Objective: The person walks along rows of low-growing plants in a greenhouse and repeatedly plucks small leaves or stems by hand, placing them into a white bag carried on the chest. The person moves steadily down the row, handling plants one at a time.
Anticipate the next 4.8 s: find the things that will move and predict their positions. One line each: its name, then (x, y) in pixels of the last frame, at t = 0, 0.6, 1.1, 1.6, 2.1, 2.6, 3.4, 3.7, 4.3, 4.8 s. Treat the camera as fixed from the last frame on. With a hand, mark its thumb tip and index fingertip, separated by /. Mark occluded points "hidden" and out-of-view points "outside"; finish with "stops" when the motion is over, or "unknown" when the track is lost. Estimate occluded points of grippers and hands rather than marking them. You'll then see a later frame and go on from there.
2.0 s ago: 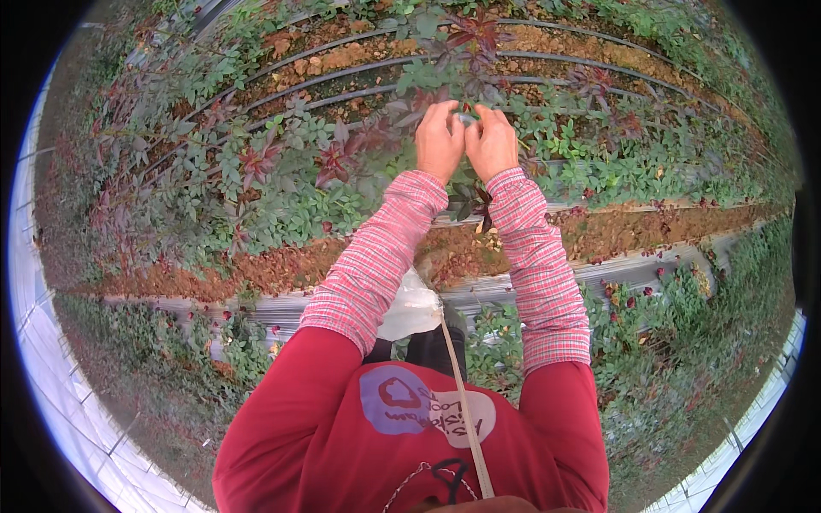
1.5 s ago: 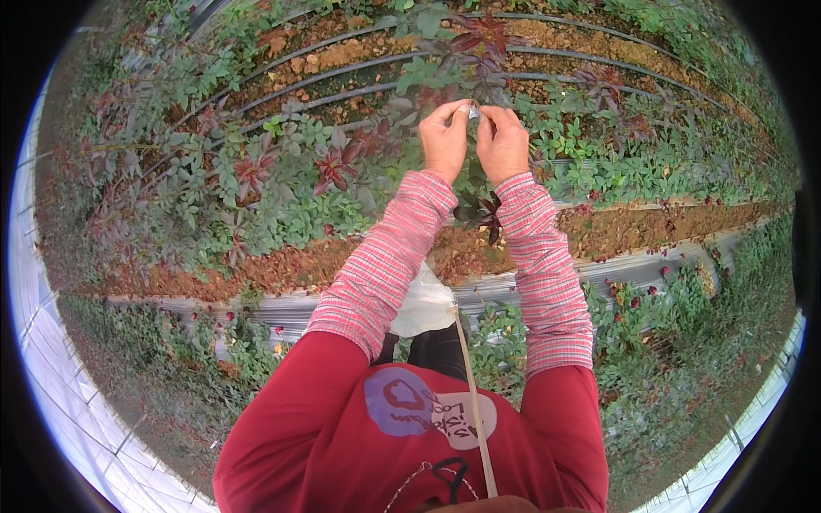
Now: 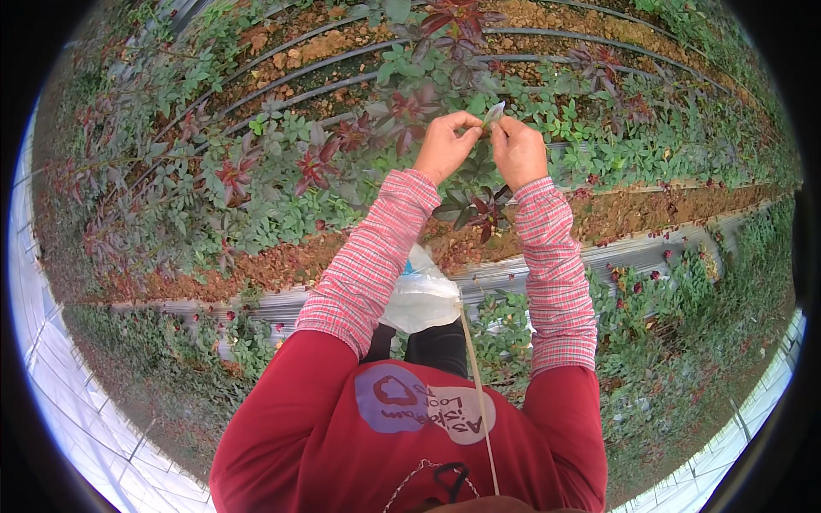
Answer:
small translucent bud sleeve: hidden hidden hidden hidden hidden hidden (731, 292) (747, 276) (764, 265) (775, 276)
left hand: (480, 130)/(483, 126) (483, 131)/(483, 130) (485, 129)/(485, 128) (436, 181)/(433, 150) (559, 237)/(573, 247) (664, 273)/(661, 284) (736, 286)/(730, 293) (749, 281)/(750, 279) (767, 266)/(765, 265) (778, 277)/(776, 273)
right hand: (495, 125)/(497, 125) (495, 125)/(496, 129) (491, 112)/(498, 116) (441, 201)/(441, 188) (536, 287)/(535, 292) (646, 296)/(648, 293) (731, 294)/(730, 295) (748, 280)/(746, 281) (764, 269)/(764, 265) (774, 276)/(773, 275)

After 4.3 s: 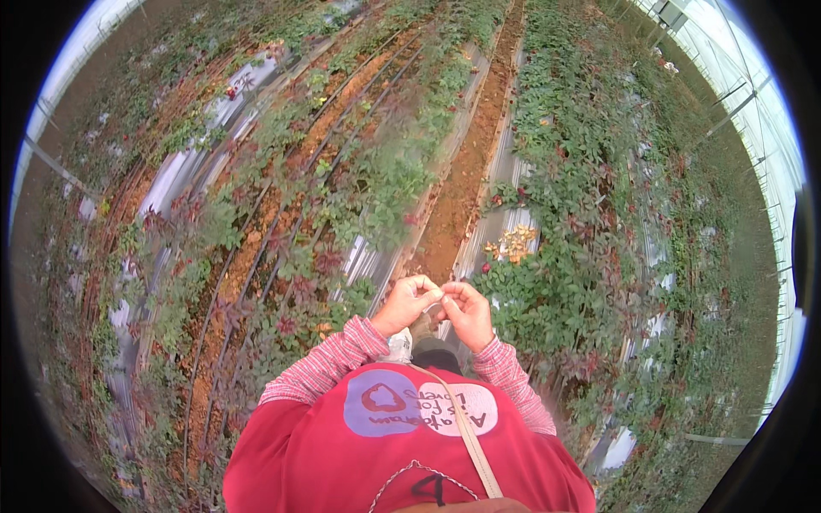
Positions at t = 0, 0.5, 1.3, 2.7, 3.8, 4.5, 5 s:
small translucent bud sleeve: (439, 295) (512, 199) (514, 75) (431, 27) stops
left hand: (440, 291)/(439, 292) (515, 192)/(507, 199) (512, 68)/(510, 73) (430, 28)/(425, 26) (431, 34)/(430, 34) stops
right hand: (443, 298)/(442, 288) (512, 203)/(511, 202) (515, 76)/(515, 78) (434, 27)/(430, 25) (434, 30)/(431, 30) stops

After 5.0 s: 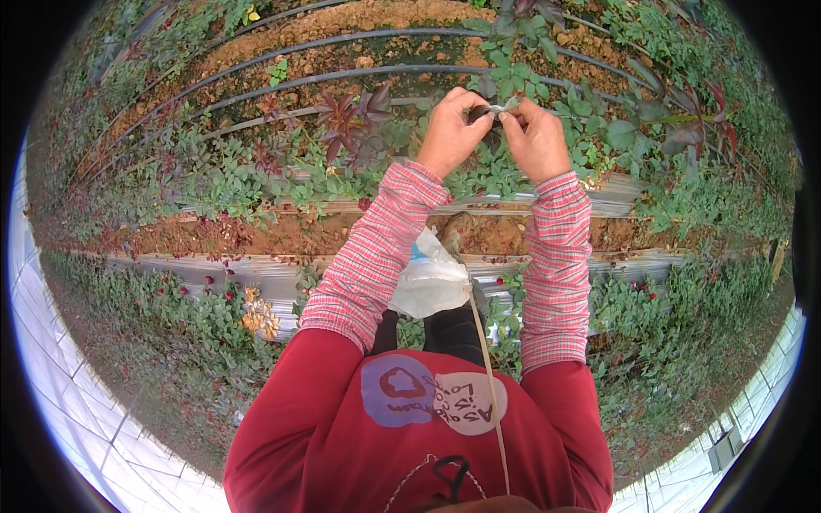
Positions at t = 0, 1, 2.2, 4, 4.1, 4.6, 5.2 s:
small translucent bud sleeve: (508, 105) (535, 89) (524, 87) hidden hidden hidden hidden
small translucent bud sleeve: hidden hidden hidden (700, 293) (703, 288) (741, 233) (720, 118)
left hand: (490, 117)/(485, 112) (506, 101)/(500, 93) (489, 112)/(483, 112) (696, 298)/(699, 299) (699, 290)/(701, 292) (741, 231)/(737, 231) (729, 116)/(722, 118)
right hand: (505, 115)/(511, 119) (516, 87)/(514, 91) (502, 87)/(501, 87) (697, 302)/(704, 295) (699, 296)/(707, 288) (744, 239)/(743, 237) (727, 122)/(723, 119)

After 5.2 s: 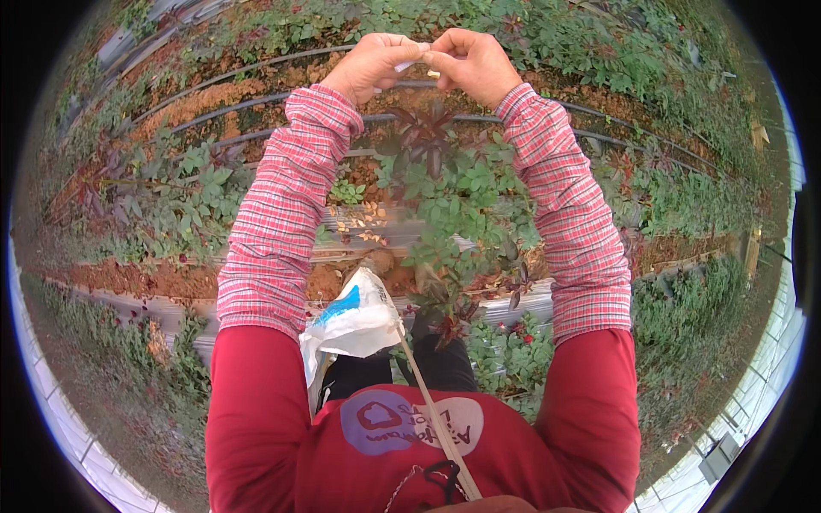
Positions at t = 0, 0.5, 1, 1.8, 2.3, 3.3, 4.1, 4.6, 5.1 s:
small translucent bud sleeve: (408, 62) (432, 92) (449, 115) stops
left hand: (425, 46)/(424, 59) (439, 98)/(443, 109) (444, 113)/(441, 116) (437, 107)/(439, 100) (438, 109)/(441, 119) (439, 132)/(437, 128) stops
right hand: (429, 58)/(433, 60) (440, 106)/(448, 109) (446, 108)/(447, 111) (450, 115)/(451, 108) (450, 115)/(449, 117) (448, 123)/(443, 121) (445, 125)/(445, 130) (444, 120)/(444, 121) (440, 123)/(438, 119)

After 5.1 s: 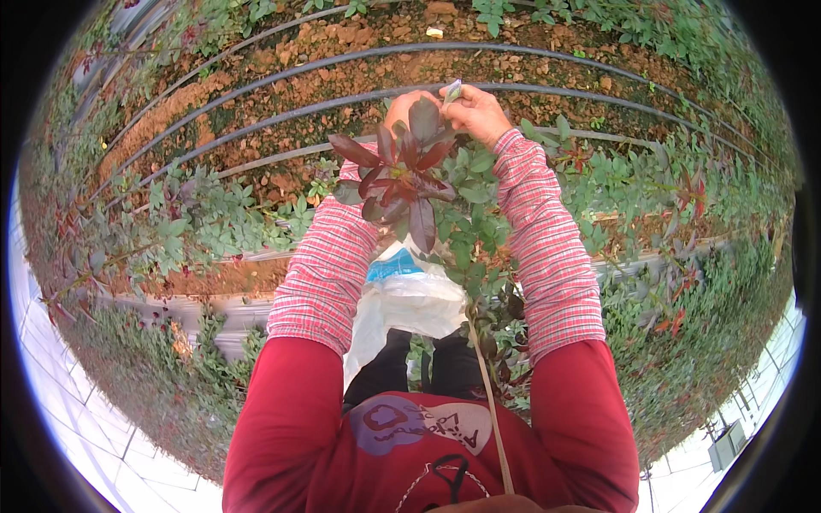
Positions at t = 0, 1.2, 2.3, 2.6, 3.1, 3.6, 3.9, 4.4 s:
small translucent bud sleeve: (453, 91) (437, 84) hidden hidden hidden hidden hidden hidden
small translucent bud sleeve: hidden hidden hidden hidden (649, 422) (708, 350) (724, 320) (717, 292)
left hand: (443, 110)/(439, 108) (386, 91)/(384, 84) (491, 475)/(519, 433) (566, 440)/(565, 429) (651, 425)/(652, 417) (705, 350)/(707, 347) (729, 320)/(724, 320) (725, 281)/(717, 287)
right hand: (443, 103)/(442, 96) (440, 111)/(446, 101) (457, 478)/(466, 471) (534, 466)/(539, 462) (645, 424)/(645, 424) (707, 355)/(711, 350) (721, 324)/(721, 319) (722, 286)/(716, 282)

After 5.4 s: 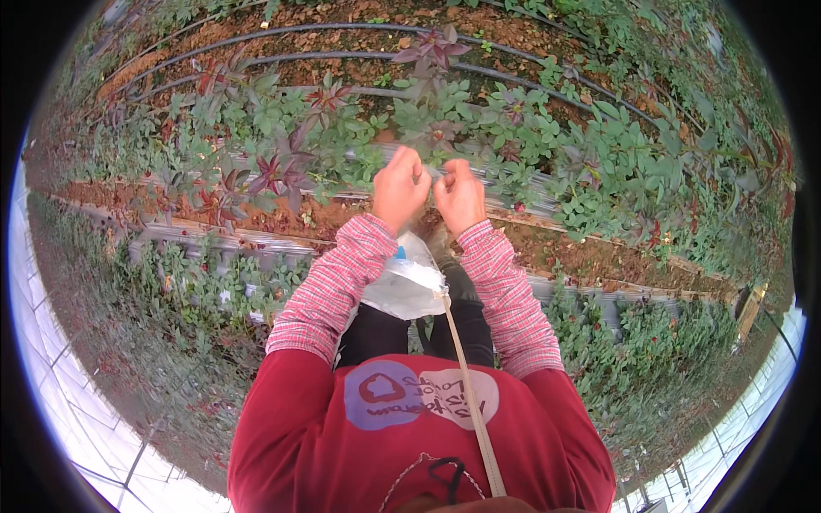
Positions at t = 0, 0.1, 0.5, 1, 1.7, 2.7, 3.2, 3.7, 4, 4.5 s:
small translucent bud sleeve: (434, 174) (431, 157) (445, 124) (450, 124) (454, 125) (465, 119) (469, 119) (441, 129) stops
left hand: (423, 171)/(414, 168) (423, 155)/(416, 148) (439, 121)/(443, 106) (441, 118)/(446, 120) (443, 134)/(447, 125) (452, 133)/(451, 128) (450, 131)/(451, 123) (407, 169)/(408, 153) (434, 162)/(451, 167) (496, 201)/(505, 192)
right hand: (442, 178)/(449, 166) (442, 165)/(450, 148) (454, 128)/(455, 114) (457, 126)/(453, 122) (463, 125)/(458, 118) (462, 128)/(462, 132) (455, 120)/(462, 118) (423, 193)/(424, 178) (439, 204)/(439, 196) (505, 200)/(508, 193)

